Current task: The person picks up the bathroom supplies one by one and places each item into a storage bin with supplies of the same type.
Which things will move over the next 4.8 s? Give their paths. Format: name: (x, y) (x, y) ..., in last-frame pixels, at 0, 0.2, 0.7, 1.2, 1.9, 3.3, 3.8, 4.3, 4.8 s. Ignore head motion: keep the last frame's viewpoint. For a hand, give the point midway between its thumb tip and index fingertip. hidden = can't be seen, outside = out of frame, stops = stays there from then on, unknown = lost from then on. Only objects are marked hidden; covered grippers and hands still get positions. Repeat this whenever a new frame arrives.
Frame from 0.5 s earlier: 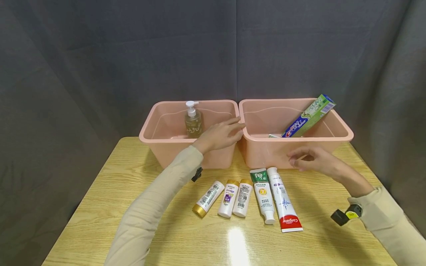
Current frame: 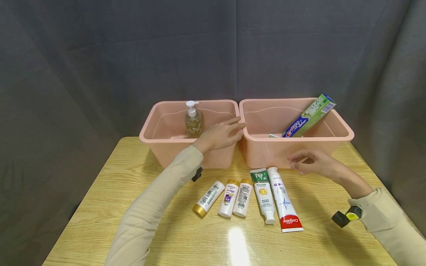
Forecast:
right hand: (287, 162) (287, 163) (285, 167) (284, 169) (282, 172) (276, 177) (273, 177) stops

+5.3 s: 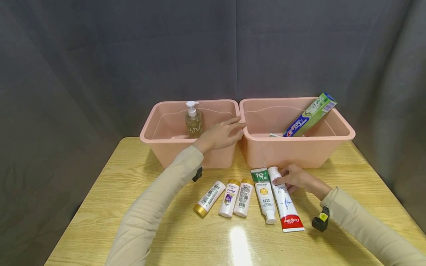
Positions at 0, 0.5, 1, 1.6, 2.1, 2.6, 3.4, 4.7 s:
white and red Colgate toothpaste tube: (285, 200) (285, 200) (286, 199) (288, 199) (289, 199) (289, 199) (288, 195) (287, 187)
right hand: (273, 178) (273, 177) (273, 176) (276, 174) (277, 174) (278, 172) (280, 171) (283, 164)

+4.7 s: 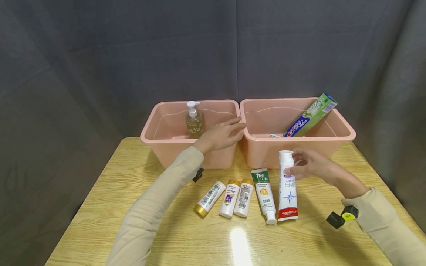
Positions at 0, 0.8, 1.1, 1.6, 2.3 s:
white and red Colgate toothpaste tube: (288, 187) (287, 182) (287, 181) (289, 176) (292, 171)
right hand: (283, 165) (284, 158) (285, 157) (287, 153) (293, 147)

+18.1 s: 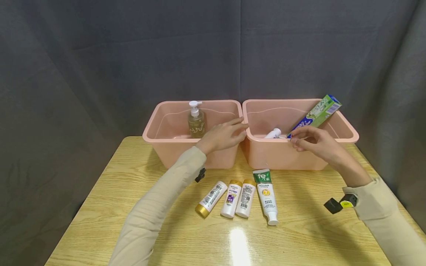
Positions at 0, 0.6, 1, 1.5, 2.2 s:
right hand: (289, 138) (289, 144) (288, 147) (286, 153) (283, 161)

